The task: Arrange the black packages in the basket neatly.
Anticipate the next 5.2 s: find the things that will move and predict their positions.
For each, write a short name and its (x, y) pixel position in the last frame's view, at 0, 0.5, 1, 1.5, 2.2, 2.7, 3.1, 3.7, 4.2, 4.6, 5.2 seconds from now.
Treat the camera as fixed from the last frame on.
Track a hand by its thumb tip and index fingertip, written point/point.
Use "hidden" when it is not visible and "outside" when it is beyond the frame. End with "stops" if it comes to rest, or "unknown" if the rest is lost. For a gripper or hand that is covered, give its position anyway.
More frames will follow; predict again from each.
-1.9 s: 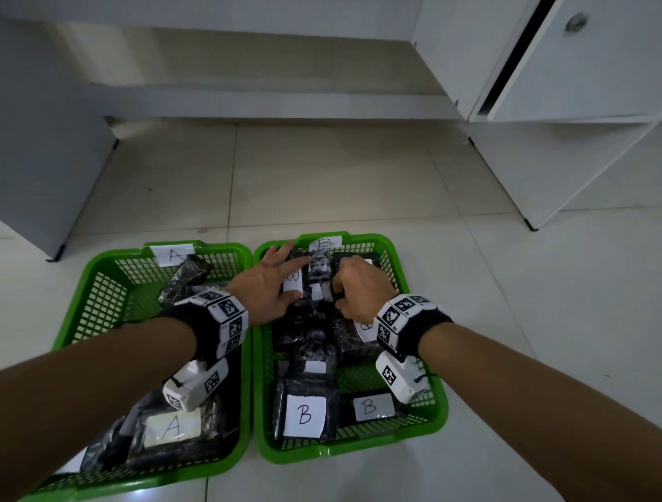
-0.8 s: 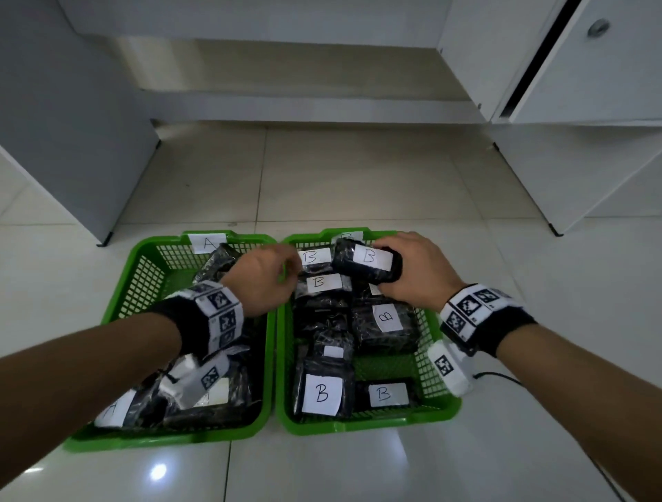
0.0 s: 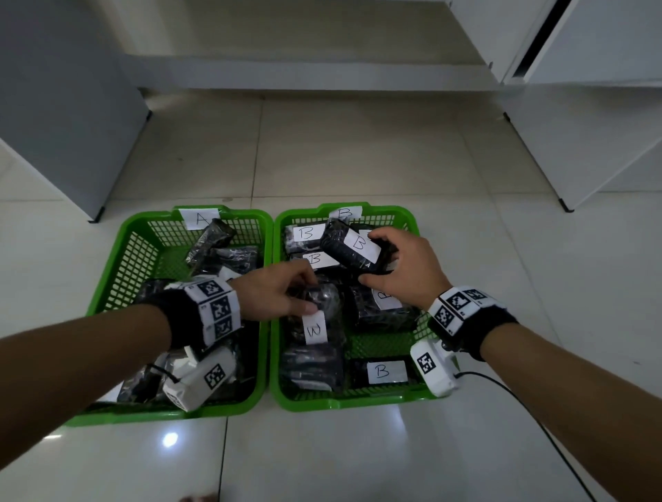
black oblong package labelled B: (356, 247) (322, 286) (313, 288) (347, 265) (384, 291) (386, 337) (386, 348) stops
large black wrapped package labelled B: (316, 317) (250, 240) (278, 244) (275, 249) (307, 260) (299, 254) (314, 261) (341, 286) (399, 263) (393, 263) (302, 308)
small flat black package labelled B: (314, 328) (314, 328) (314, 328) (314, 328) (314, 328) (314, 328) (314, 328) (314, 328) (326, 341) (316, 335) (299, 310)
left hand: (317, 309)/(316, 289) (228, 211)/(235, 219) (252, 218)/(262, 223) (254, 219)/(260, 226) (284, 231)/(284, 234) (277, 232)/(279, 238) (289, 238)/(293, 242) (317, 267)/(321, 263) (320, 328)/(350, 326) (309, 335)/(320, 319) (285, 205)/(271, 231)
right hand: (360, 279)/(369, 237) (335, 316)/(330, 276) (331, 317)/(324, 277) (357, 294)/(354, 260) (401, 313)/(387, 274) (404, 359)/(396, 329) (408, 368)/(393, 339) (347, 316)/(354, 255) (389, 296)/(396, 267) (384, 293)/(394, 264) (311, 343)/(305, 286)

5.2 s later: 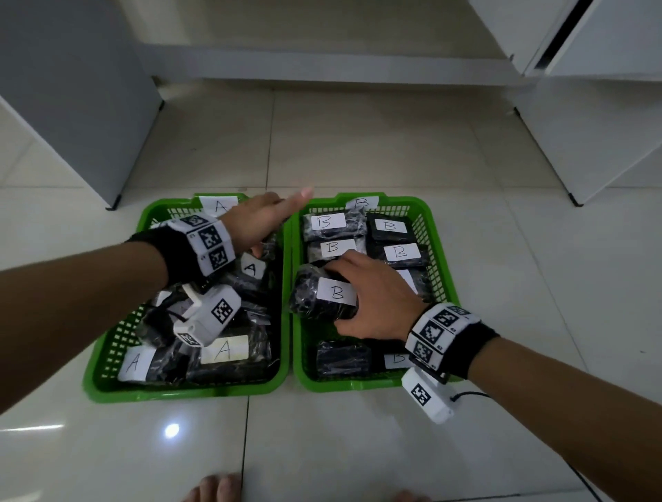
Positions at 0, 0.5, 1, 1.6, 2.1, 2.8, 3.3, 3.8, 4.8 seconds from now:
large black wrapped package labelled B: (325, 293) (334, 297) (337, 312) (335, 322) stops
square black package labelled B: (343, 358) (343, 358) (343, 358) (343, 358) (341, 358) (400, 275) (404, 259) (394, 259) (329, 280)
small flat black package labelled B: (324, 293) (315, 271) (324, 288) (319, 300) (329, 238) (325, 231) (331, 250) hidden hidden
left hand: (315, 191)/(294, 218) (316, 310)/(322, 263) (320, 320)/(326, 278) (307, 316)/(316, 303) (331, 274)/(330, 238) (328, 238)/(343, 244) (324, 250)/(335, 237) (393, 255)/(372, 263) (323, 297)/(313, 267)
right hand: (333, 327)/(326, 273) (348, 331)/(337, 277) (344, 338)/(345, 300) (342, 328)/(346, 312) (351, 359)/(345, 332) (405, 267)/(415, 258) (404, 275)/(411, 255) (418, 234)/(385, 248) (333, 303)/(330, 268)

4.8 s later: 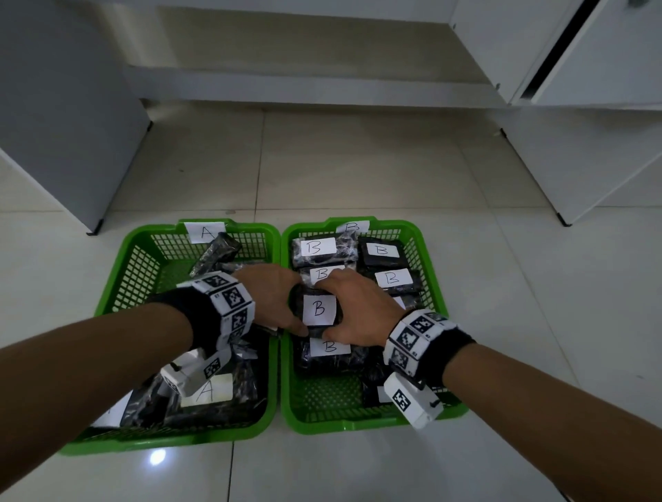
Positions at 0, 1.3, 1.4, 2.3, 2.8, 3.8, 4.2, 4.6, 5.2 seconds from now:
square black package labelled B: (319, 308) (377, 275) (371, 266) (337, 223) (383, 230) (369, 247) (387, 236) (391, 246) (391, 246)
small flat black package labelled B: hidden hidden hidden (292, 269) (332, 273) (340, 275) (342, 272) (348, 275) (332, 275)
flat black package labelled B: (383, 253) (383, 253) (383, 253) (377, 238) hidden hidden hidden hidden (395, 283)
left hand: (312, 329)/(302, 295) (370, 295)/(358, 254) (364, 283)/(353, 247) (337, 242)/(315, 212) (381, 245)/(363, 212) (351, 274)/(346, 226) (352, 272)/(346, 224) (358, 262)/(354, 222) (338, 255)/(338, 264)
right hand: (323, 335)/(319, 296) (395, 308)/(391, 254) (405, 308)/(401, 272) (387, 232)/(382, 235) (387, 255)/(398, 204) (368, 252)/(372, 253) (367, 249)/(369, 243) (373, 254)/(365, 228) (402, 254)/(400, 274)

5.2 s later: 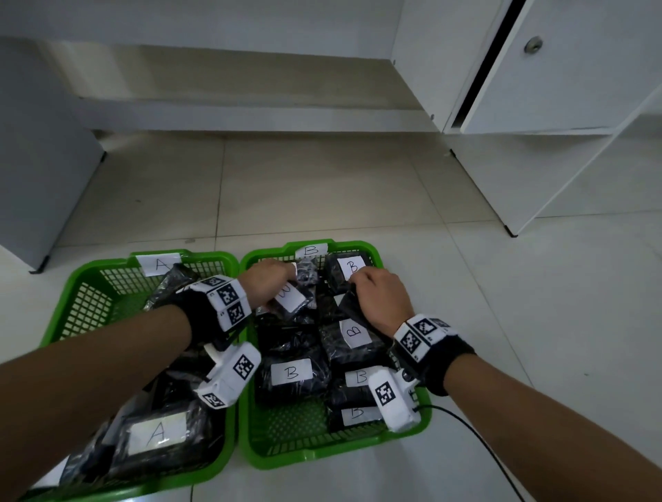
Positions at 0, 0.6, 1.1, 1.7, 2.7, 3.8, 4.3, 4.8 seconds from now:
black oblong package labelled B: (358, 382) (358, 382) (358, 382) (358, 382) (358, 382) (365, 345) (314, 321) (294, 329)
small flat black package labelled B: (290, 300) (306, 300) (258, 318) (278, 307) (356, 349) (434, 335) (379, 378) (379, 378)
flat black package labelled B: (352, 303) (349, 283) (336, 310) (286, 324) hidden (367, 304) stops
left hand: (295, 279)/(296, 289) (299, 271)/(298, 278) (261, 281)/(267, 294) (293, 308)/(278, 314) (342, 313)/(338, 320) (354, 372)/(353, 332) (297, 348)/(307, 305) (279, 349)/(294, 318)
right hand: (358, 274)/(357, 295) (376, 298)/(365, 287) (351, 316)/(335, 275) (301, 308)/(286, 277) (356, 325)/(352, 311) (427, 311)/(413, 312) (328, 357)/(326, 285) (313, 362)/(317, 291)

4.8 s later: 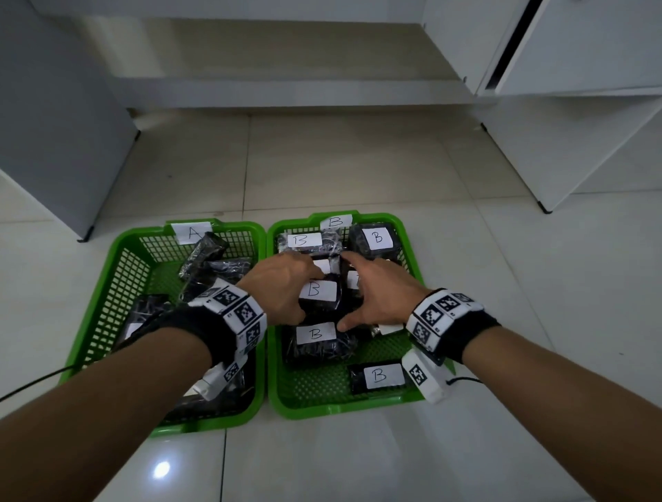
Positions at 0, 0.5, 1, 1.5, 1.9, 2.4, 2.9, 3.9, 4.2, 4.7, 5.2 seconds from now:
small flat black package labelled B: (390, 328) (390, 328) (390, 328) (390, 328) (412, 297) (357, 297) (342, 313) (337, 319) (335, 318) (328, 292) (319, 268)
slim black package labelled B: (381, 376) (381, 376) (381, 376) (381, 376) (381, 376) (381, 376) (393, 374) (382, 355) (375, 356) (386, 352) (386, 352)
flat black package labelled B: (355, 282) (374, 282) (372, 282) (373, 280) (376, 281) (376, 281) (376, 281) (376, 281) (376, 281) (372, 280) (388, 273)
left hand: (305, 312)/(319, 284) (306, 321)/(311, 293) (312, 315)/(305, 296) (313, 311)/(323, 286) (318, 316)/(327, 282) (342, 288)/(338, 277) (333, 298)/(325, 284) (329, 306)/(325, 295) (329, 307)/(326, 298) (320, 282)/(320, 265) (304, 268)/(314, 258)
right hand: (338, 326)/(342, 259) (369, 303)/(364, 265) (369, 300)/(362, 263) (369, 291)/(364, 260) (400, 272)/(390, 280) (392, 306)/(389, 302) (390, 368)/(388, 351) (392, 331)/(389, 341) (386, 346)/(376, 340) (379, 288)/(388, 277) (392, 267)/(383, 261)

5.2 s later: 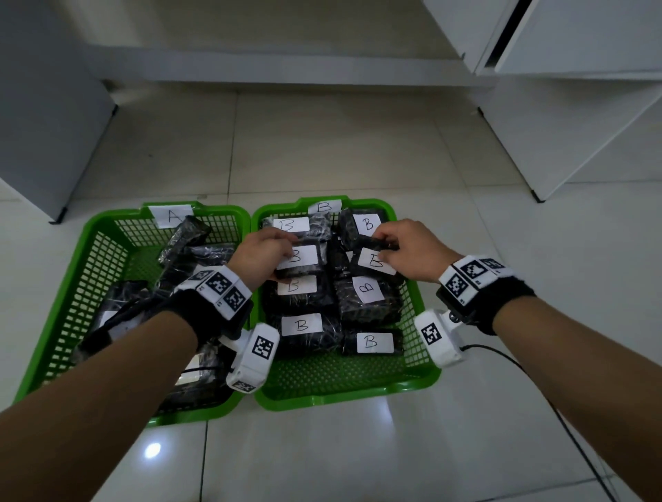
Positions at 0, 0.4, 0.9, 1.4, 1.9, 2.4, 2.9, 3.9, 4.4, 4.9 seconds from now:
square black package labelled B: (364, 226) (364, 226) (364, 226) (364, 226) (364, 226) (364, 226) (365, 221) (370, 349) (378, 351) (378, 351)
small flat black package labelled B: (300, 257) (324, 256) (303, 263) (300, 265) (281, 238) (277, 240) (291, 248) (320, 274) (323, 245) (322, 212)
slim black package labelled B: (373, 343) (373, 343) (373, 343) (372, 349) (356, 335) (350, 258) (363, 259) stops
flat black package labelled B: (376, 262) (361, 268) (328, 264) (326, 265) (308, 228) (306, 232) (319, 245) (346, 277) (356, 250) (357, 232)
left hand: (290, 255)/(300, 245) (322, 249)/(328, 242) (303, 255)/(302, 252) (297, 255)/(300, 253) (272, 230)/(279, 229) (271, 236)/(275, 234) (289, 243)/(289, 238) (322, 264)/(321, 259) (322, 236)/(327, 231) (319, 203)/(315, 200)
right hand: (382, 256)/(372, 249) (358, 257)/(353, 236) (373, 319)/(378, 313) (376, 346)/(379, 332) (362, 341)/(349, 316) (344, 260)/(341, 255) (360, 250)/(363, 206) (376, 381)/(375, 338) (346, 274)/(345, 228) (370, 244)/(361, 232)

